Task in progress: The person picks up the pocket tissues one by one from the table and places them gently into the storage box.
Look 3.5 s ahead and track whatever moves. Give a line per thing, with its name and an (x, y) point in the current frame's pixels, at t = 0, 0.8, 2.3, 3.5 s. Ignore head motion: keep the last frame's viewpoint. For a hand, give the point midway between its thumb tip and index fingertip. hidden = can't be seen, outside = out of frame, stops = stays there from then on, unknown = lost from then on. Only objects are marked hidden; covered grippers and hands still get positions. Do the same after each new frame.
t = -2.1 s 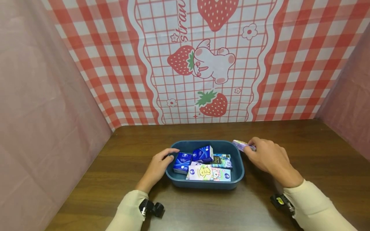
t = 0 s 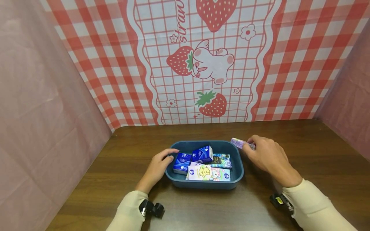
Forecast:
purple cartoon pocket tissue pack: (242, 144) (240, 142) (238, 140) (235, 141)

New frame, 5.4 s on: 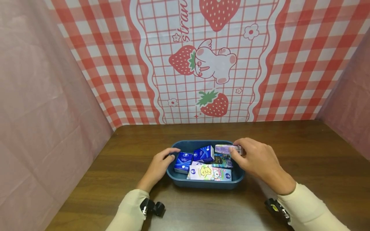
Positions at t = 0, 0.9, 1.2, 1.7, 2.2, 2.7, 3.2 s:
purple cartoon pocket tissue pack: (228, 149) (225, 153) (225, 154) (224, 155) (224, 157) (222, 158) (221, 161)
right hand: (235, 148) (232, 151) (231, 152) (231, 154) (229, 156) (226, 160) (226, 159)

